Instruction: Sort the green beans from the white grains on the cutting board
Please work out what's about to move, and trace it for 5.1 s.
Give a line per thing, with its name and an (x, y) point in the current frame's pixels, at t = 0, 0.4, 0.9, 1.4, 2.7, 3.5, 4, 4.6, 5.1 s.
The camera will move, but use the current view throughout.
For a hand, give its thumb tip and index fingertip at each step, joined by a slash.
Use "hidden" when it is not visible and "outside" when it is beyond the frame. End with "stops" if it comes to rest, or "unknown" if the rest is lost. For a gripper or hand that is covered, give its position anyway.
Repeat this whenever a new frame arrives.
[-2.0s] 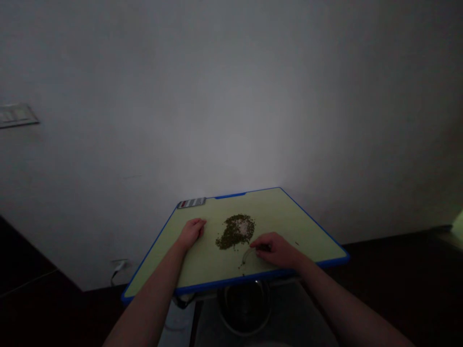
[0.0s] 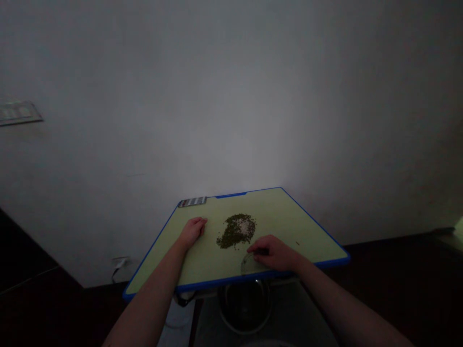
clear plastic scraper: (251, 263) (252, 263) (250, 252) (250, 262) (251, 262) (250, 262) (248, 265) (248, 268) (255, 246)
right hand: (257, 258)/(248, 253) (258, 257)/(249, 252) (257, 248)/(248, 242) (256, 256)/(247, 250) (257, 257)/(249, 252) (256, 258)/(248, 253) (254, 261)/(246, 255) (253, 262)/(246, 256) (255, 245)/(249, 239)

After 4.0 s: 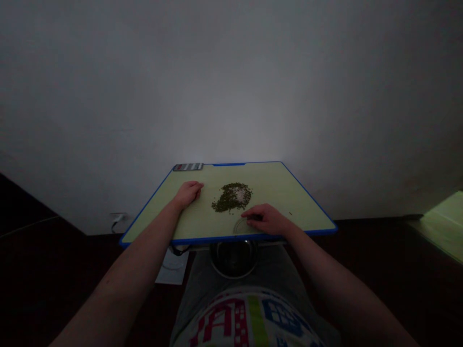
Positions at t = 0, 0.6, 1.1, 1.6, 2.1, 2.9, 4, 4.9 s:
clear plastic scraper: (243, 226) (243, 227) (251, 210) (241, 205) (229, 215) (236, 226) (255, 202) (243, 216)
right hand: (249, 222)/(241, 217) (249, 223)/(242, 218) (252, 208)/(246, 203) (244, 205)/(237, 200) (235, 211)/(227, 208) (242, 222)/(234, 219) (258, 199)/(253, 195) (249, 211)/(242, 208)

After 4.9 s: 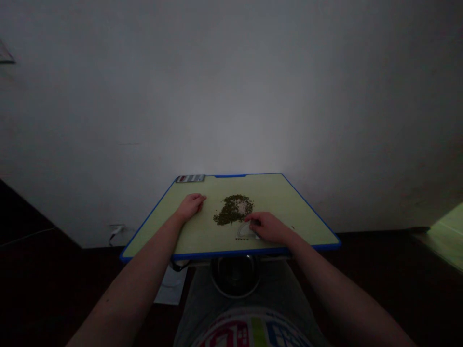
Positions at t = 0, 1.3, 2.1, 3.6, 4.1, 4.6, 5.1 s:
clear plastic scraper: (247, 230) (255, 243) (250, 238) (248, 237) (242, 236) (246, 239) (244, 241)
right hand: (252, 226)/(245, 222) (264, 239)/(256, 233) (257, 233)/(250, 228) (256, 231)/(248, 227) (249, 231)/(242, 227) (255, 233)/(247, 230) (251, 235)/(243, 232)

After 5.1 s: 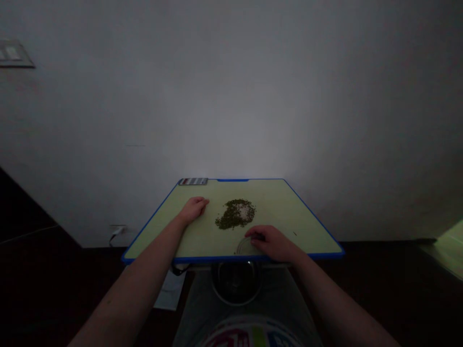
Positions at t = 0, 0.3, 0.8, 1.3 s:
clear plastic scraper: (246, 247) (241, 243) (253, 245) (265, 221)
right hand: (254, 241)/(246, 237) (248, 238)/(240, 233) (262, 240)/(253, 235) (272, 219)/(267, 213)

